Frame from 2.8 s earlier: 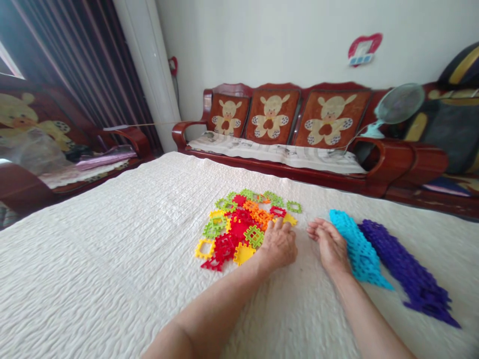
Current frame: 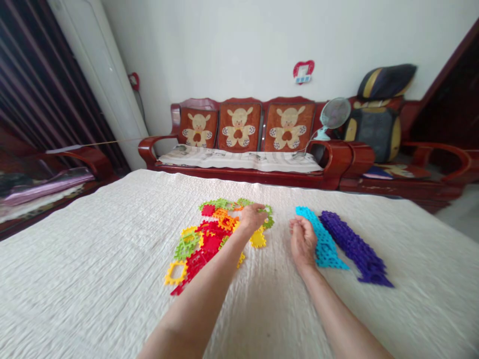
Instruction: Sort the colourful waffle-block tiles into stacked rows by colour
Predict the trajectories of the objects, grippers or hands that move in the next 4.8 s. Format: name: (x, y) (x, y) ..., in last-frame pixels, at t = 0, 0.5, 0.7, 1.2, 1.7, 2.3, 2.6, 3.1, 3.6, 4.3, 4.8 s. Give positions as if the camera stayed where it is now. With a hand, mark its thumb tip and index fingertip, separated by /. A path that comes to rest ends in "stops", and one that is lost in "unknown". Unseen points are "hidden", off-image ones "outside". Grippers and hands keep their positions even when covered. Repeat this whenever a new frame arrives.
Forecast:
green toothed tile: hidden (209, 204) (209, 204) (209, 204) (209, 204) (209, 204) (209, 204) (209, 204) (220, 203) (228, 197) (265, 215)
left hand: (267, 216)/(264, 209) (247, 202)/(245, 195) (245, 207)/(245, 199) (254, 198)/(253, 190) (259, 210)/(256, 204) (260, 206)/(253, 202) (255, 203)/(254, 204) (253, 199)/(253, 198) (230, 205)/(217, 197) (229, 201)/(224, 191) (264, 201)/(256, 196)
right hand: (296, 222)/(294, 218) (278, 228)/(273, 225) (277, 229)/(271, 226) (277, 230)/(271, 228) (280, 228)/(273, 226) (281, 228)/(274, 225) stops

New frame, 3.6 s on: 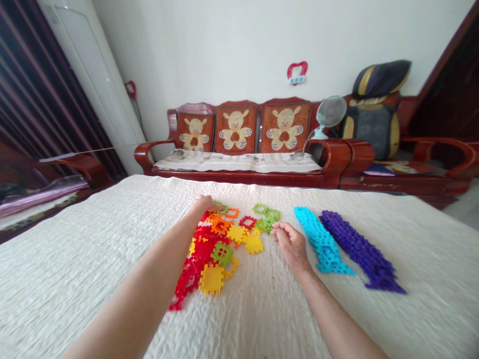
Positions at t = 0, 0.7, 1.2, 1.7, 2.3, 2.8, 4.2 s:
green cut-out waffle tile: (176, 251) (176, 251) (176, 251) (176, 251) (171, 253) (178, 251) (264, 249)
green toothed tile: (214, 205) (222, 199) (260, 217) hidden hidden hidden hidden
left hand: (225, 208)/(212, 200) (224, 203)/(219, 193) (260, 202)/(252, 197) (213, 209)/(214, 209) (184, 247)/(180, 232) (187, 253)/(183, 248) (232, 263)/(227, 253)
right hand: (278, 229)/(273, 227) (277, 230)/(272, 228) (278, 228)/(274, 226) (274, 229)/(270, 227) (285, 289)/(279, 278) (282, 292)/(277, 277) (282, 294)/(277, 281)

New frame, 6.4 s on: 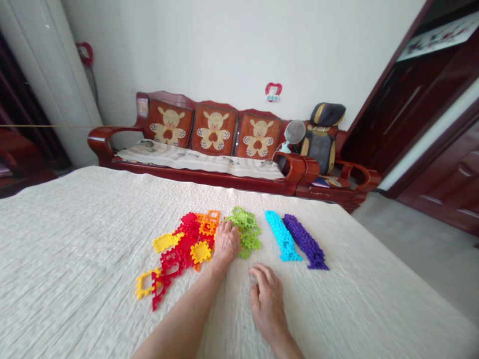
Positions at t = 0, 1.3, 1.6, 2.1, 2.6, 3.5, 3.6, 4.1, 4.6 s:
green square frame tile: (238, 211) (237, 213) (240, 208) (247, 212) (246, 213) (254, 214) stops
right hand: (256, 285)/(249, 272) (241, 217)/(237, 213) (242, 211)/(239, 207) (250, 211)/(249, 206) (247, 218)/(245, 212) (255, 222)/(253, 220) (253, 225)/(251, 222) (246, 228)/(242, 222) (240, 236)/(236, 227)

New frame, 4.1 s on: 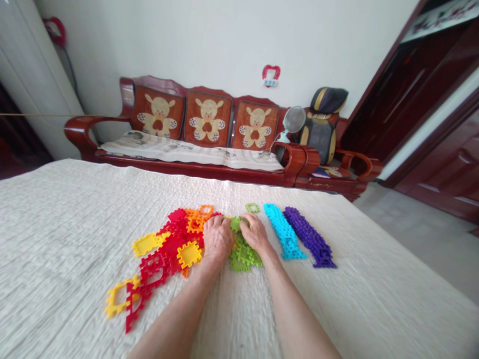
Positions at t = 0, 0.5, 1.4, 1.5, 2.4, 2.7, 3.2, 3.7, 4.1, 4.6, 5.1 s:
solid green square tile: (237, 224) (239, 227) (242, 220) (243, 217) (240, 218) (239, 217) (253, 209) (251, 203) (250, 205) stops
left hand: (228, 225)/(230, 223) (227, 224)/(228, 225) (232, 225)/(233, 217) (232, 225)/(231, 215) (230, 221)/(231, 223) (229, 221)/(230, 223) (229, 220)/(228, 213) stops
right hand: (244, 223)/(239, 217) (236, 233)/(232, 223) (249, 213)/(245, 218) (250, 211)/(247, 221) (244, 220)/(242, 209) (237, 226)/(240, 207) (249, 213)/(257, 203) (248, 207)/(254, 204) (247, 211)/(255, 205) (249, 208)/(255, 203) (257, 235)/(256, 230)

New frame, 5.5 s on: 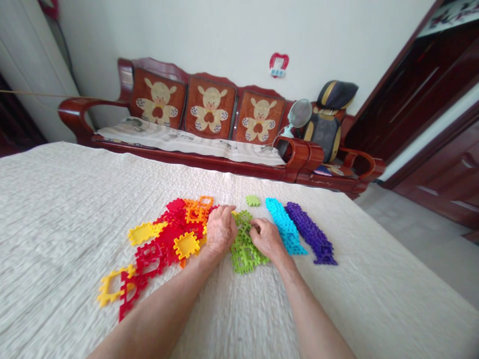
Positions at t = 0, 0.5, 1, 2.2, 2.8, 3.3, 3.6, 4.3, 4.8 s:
green open-centre tile: (251, 228) (249, 222) (256, 220) (254, 218) (255, 209) (252, 198) stops
green lattice tile: hidden hidden hidden hidden hidden hidden (248, 230) (252, 222) (257, 215)
right hand: (254, 229)/(248, 225) (252, 222)/(247, 218) (261, 217)/(260, 211) (251, 222)/(258, 211) (252, 213)/(258, 202) (251, 200)/(255, 194) (250, 222)/(249, 214) (248, 225)/(246, 218) (258, 219)/(255, 210)

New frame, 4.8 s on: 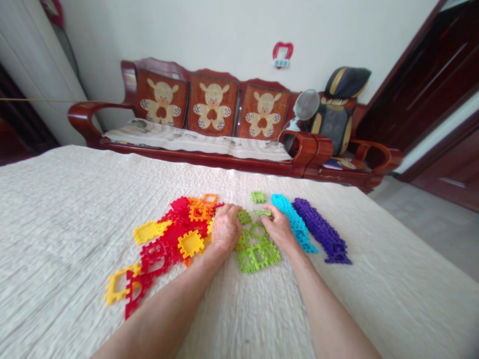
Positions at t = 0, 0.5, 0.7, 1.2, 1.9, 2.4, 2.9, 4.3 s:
green patterned square tile: (244, 216) (244, 216) (244, 216) (244, 218) (260, 216) (254, 218) (259, 199) (259, 199)
right hand: (264, 216)/(261, 207) (263, 217)/(260, 205) (264, 218)/(258, 213) (247, 222)/(247, 210) (268, 220)/(260, 214) (250, 223)/(258, 214) (257, 205)/(264, 190) (259, 205)/(264, 193)

